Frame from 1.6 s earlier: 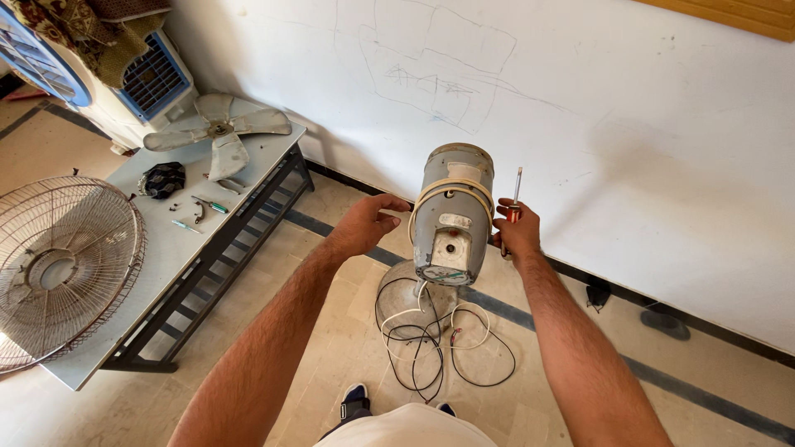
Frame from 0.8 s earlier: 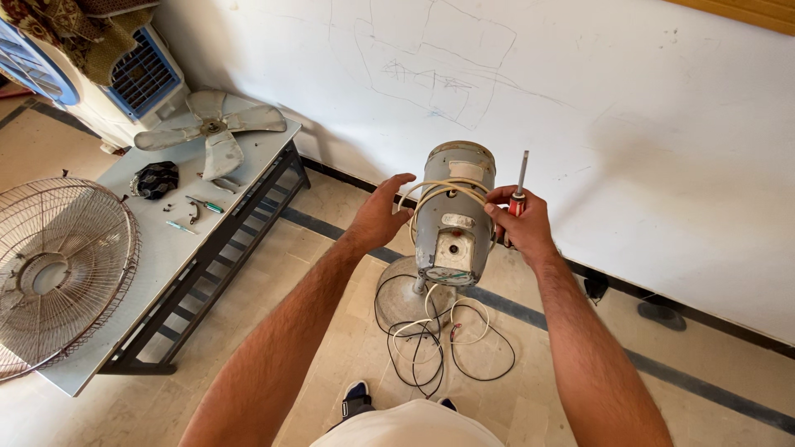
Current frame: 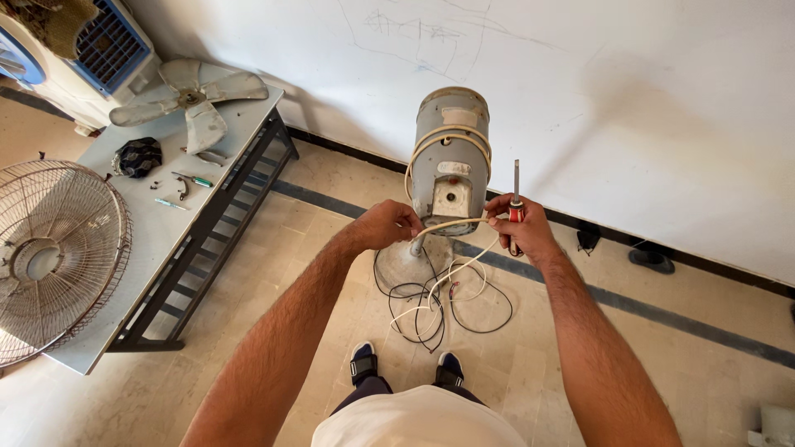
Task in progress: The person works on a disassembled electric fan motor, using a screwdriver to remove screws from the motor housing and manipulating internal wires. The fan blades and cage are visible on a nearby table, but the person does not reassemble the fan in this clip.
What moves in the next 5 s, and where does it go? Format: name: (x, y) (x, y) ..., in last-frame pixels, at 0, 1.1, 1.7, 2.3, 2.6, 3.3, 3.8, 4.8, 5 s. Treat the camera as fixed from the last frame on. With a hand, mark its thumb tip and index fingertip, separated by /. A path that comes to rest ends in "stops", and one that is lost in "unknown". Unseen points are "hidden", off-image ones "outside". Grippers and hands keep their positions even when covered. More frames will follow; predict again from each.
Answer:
screwdriver with stars-and-stripes handle: (515, 212) (535, 193) (511, 151) (515, 157) (504, 155) (508, 205) (504, 232) (508, 158) (507, 157)
white power cord: (452, 223) (443, 133) (443, 142) (443, 145) (441, 149) (441, 204) (437, 256) (445, 139) (443, 141)
left hand: (418, 232)/(418, 231) (424, 192)/(422, 190) (408, 165)/(405, 167) (409, 164)/(407, 164) (423, 176)/(422, 131) (414, 201)/(414, 196) (401, 239)/(411, 237) (406, 178)/(409, 171) (402, 174)/(406, 170)
right hand: (489, 222)/(488, 209) (506, 196)/(510, 190) (488, 153)/(490, 141) (491, 156)/(490, 153) (477, 159)/(477, 154) (478, 213)/(482, 214) (481, 238)/(488, 247) (484, 160)/(491, 143) (485, 157)/(488, 153)

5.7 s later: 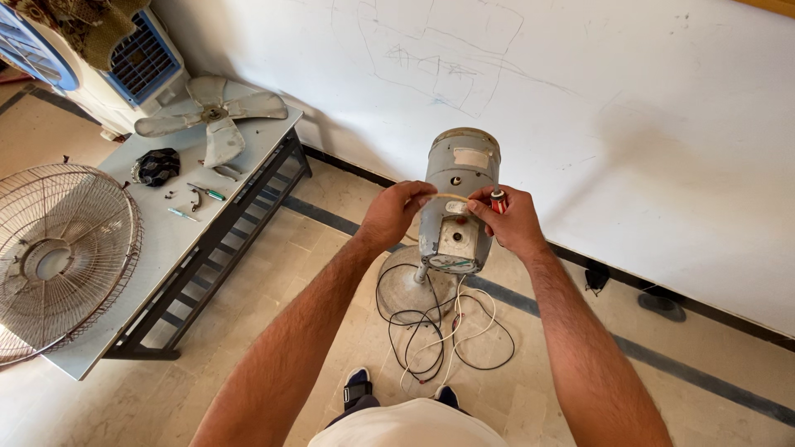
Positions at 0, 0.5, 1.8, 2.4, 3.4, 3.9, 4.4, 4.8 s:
screwdriver with stars-and-stripes handle: (498, 202) (509, 249) (534, 208) (537, 173) (488, 149) (477, 140) (467, 139) (468, 141)
white power cord: (450, 196) (445, 247) (401, 281) stops
small metal screw: (456, 181) (456, 181) (456, 181) (456, 181) (443, 177) stops
left hand: (428, 197)/(433, 191) (401, 225)/(410, 230) (416, 244)/(419, 235) (432, 212)/(427, 198) (448, 191)/(449, 181) stops
right hand: (470, 204)/(471, 201) (478, 263)/(485, 253) (538, 225)/(550, 213) (542, 176)/(561, 164) (493, 137)/(525, 122) (474, 128)/(503, 109) (461, 130)/(485, 101) (465, 134)/(491, 106)

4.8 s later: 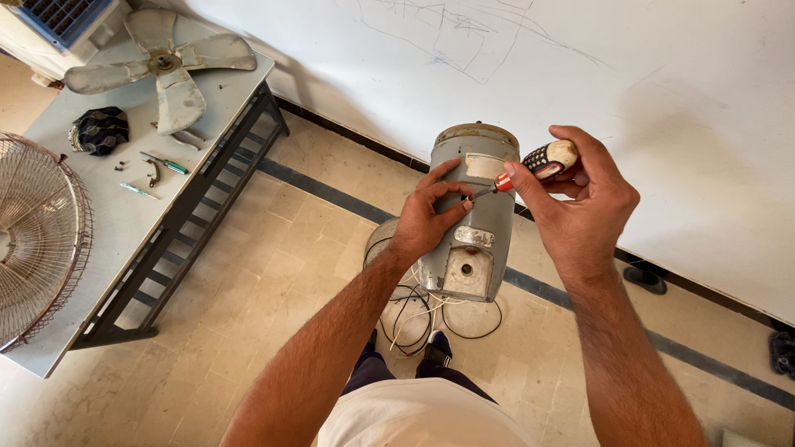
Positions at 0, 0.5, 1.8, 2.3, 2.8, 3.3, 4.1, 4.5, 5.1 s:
left hand: (470, 207)/(471, 193) (472, 208)/(471, 195) (470, 208)/(469, 194) (471, 210)/(470, 196) (471, 211)/(470, 198) (470, 210)/(469, 196) (478, 215)/(462, 169) (477, 216)/(462, 173) (475, 215)/(461, 176)
right hand: (514, 166)/(550, 132) (509, 168)/(547, 128) (507, 160)/(529, 122) (515, 157)/(535, 106) (525, 158)/(537, 122) (517, 165)/(544, 130) (531, 160)/(556, 132) (536, 157)/(557, 126) (538, 160)/(557, 129)

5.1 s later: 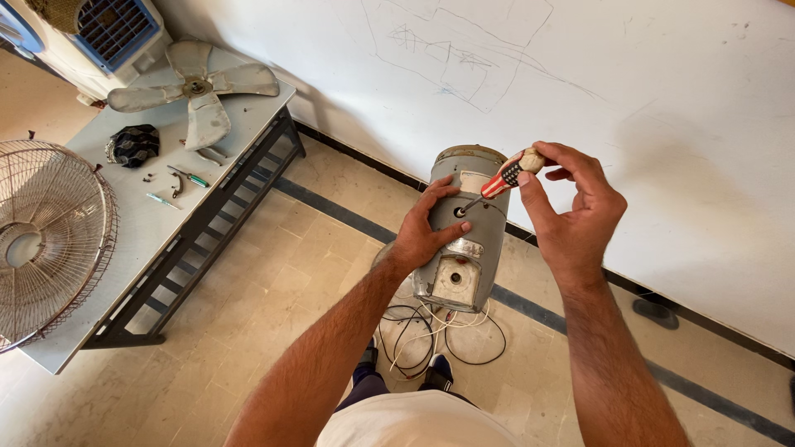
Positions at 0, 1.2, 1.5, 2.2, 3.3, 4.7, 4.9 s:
left hand: (470, 228)/(459, 191) (468, 230)/(458, 191) (469, 230)/(459, 191) (469, 229)/(458, 192) (467, 229)/(457, 193) (461, 223)/(462, 208) (463, 223)/(463, 209)
right hand: (523, 174)/(539, 146) (515, 179)/(532, 142) (508, 180)/(529, 147) (503, 181)/(522, 152) (518, 176)/(528, 141) (518, 177)/(532, 142) (509, 175)/(528, 146)

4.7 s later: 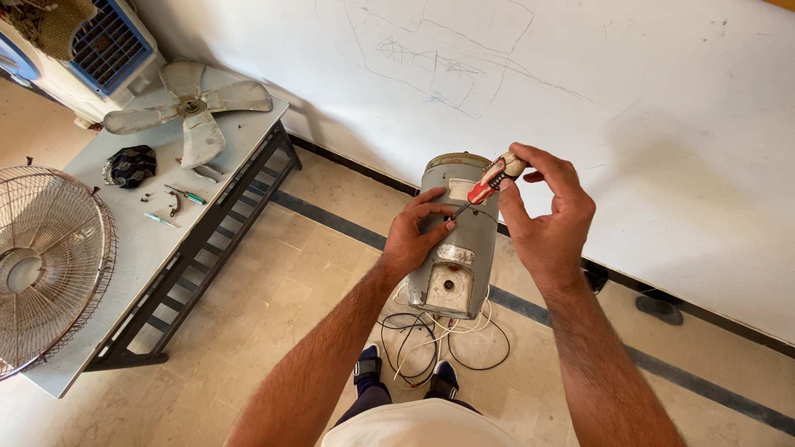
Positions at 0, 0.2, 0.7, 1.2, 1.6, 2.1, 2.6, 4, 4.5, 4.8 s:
screwdriver with stars-and-stripes handle: (484, 187) (482, 187) (483, 187) (483, 186) (484, 186) (484, 185) (569, 193) (472, 212) stops
left hand: (453, 228)/(453, 213) (454, 227)/(454, 214) (454, 226)/(454, 213) (454, 226)/(454, 213) (454, 225)/(453, 212) (454, 223)/(452, 211) (452, 222)/(448, 214) (449, 223)/(446, 195) stops
right hand: (502, 181)/(513, 146) (493, 179)/(510, 150) (495, 178)/(511, 147) (500, 178)/(510, 148) (501, 181)/(512, 146) (484, 183)/(511, 145) (546, 176)/(565, 155) (451, 218)/(460, 214) stops

